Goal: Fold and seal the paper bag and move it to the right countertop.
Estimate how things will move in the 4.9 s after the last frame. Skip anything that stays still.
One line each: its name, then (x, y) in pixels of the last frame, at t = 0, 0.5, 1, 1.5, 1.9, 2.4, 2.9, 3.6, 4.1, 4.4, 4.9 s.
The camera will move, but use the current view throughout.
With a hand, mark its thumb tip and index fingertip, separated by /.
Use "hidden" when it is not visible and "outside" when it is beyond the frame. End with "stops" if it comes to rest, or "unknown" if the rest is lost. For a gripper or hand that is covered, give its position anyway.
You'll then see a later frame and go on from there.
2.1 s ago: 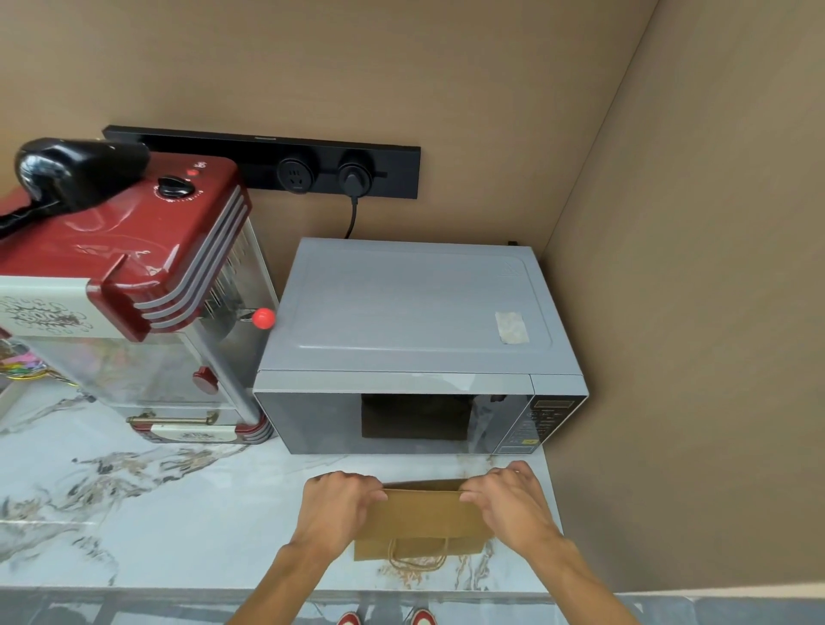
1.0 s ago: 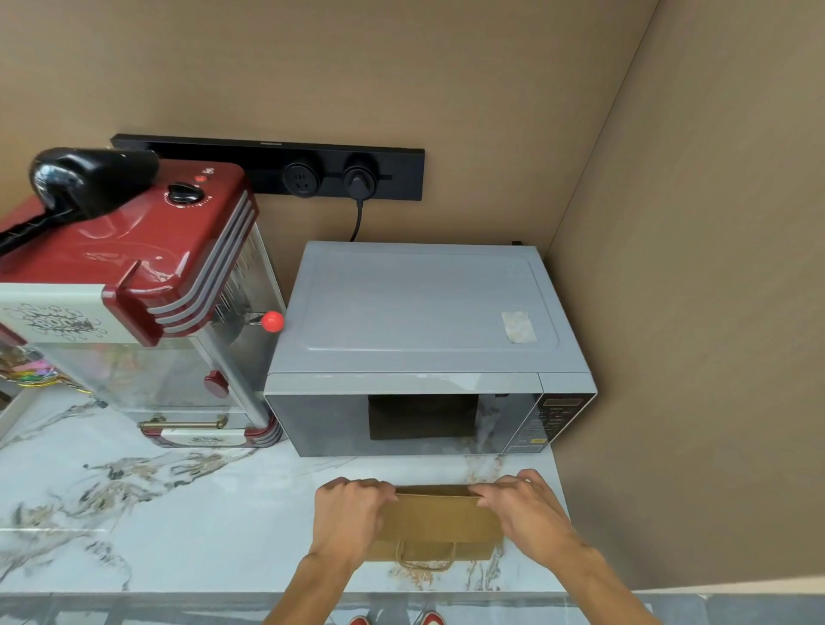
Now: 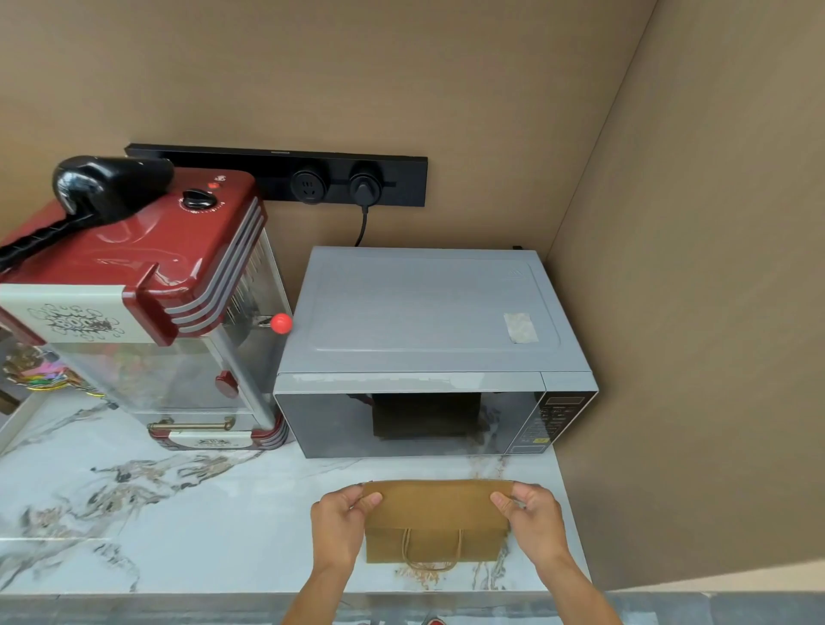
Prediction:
brown paper bag: (434, 521) (430, 498) (437, 442) (448, 317) (470, 206) (516, 125) (561, 192) (710, 479) outside outside outside
left hand: (379, 498)/(374, 507) (368, 469)/(342, 494) (361, 396)/(350, 409) (342, 251)/(346, 249) (349, 109)/(349, 103) (383, 3)/(389, 1) (429, 98)/(464, 76) (494, 332)/(567, 349) unknown
right hand: (492, 499)/(511, 524) (491, 468)/(515, 493) (514, 397)/(536, 425) (556, 258)/(552, 256) (607, 122)/(603, 143) (680, 16)/(672, 61) (709, 98)/(692, 125) outside outside outside outside

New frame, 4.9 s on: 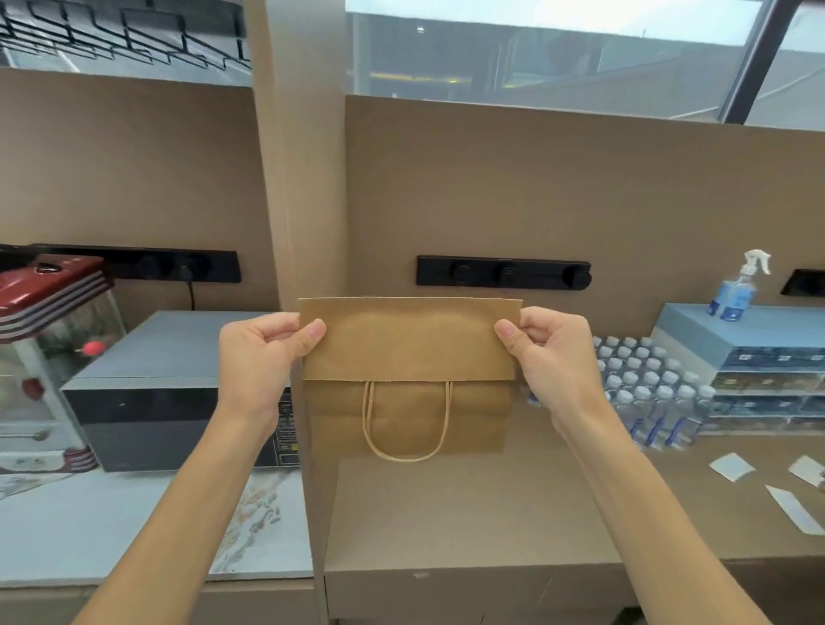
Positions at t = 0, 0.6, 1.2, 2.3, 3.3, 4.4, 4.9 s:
brown paper bag: (409, 378) (490, 362) (473, 387) (466, 466) stops
left hand: (321, 321)/(320, 313) (425, 322)/(435, 316) (427, 373)/(432, 363) (434, 464)/(432, 456) (447, 470)/(448, 459) (413, 478)/(437, 458) (429, 451)/(433, 452)
right hand: (498, 321)/(488, 329) (556, 324)/(561, 341) (521, 375)/(523, 374) (499, 450)/(504, 451) (481, 464)/(489, 462) (513, 452)/(489, 445) (519, 462)/(498, 448)

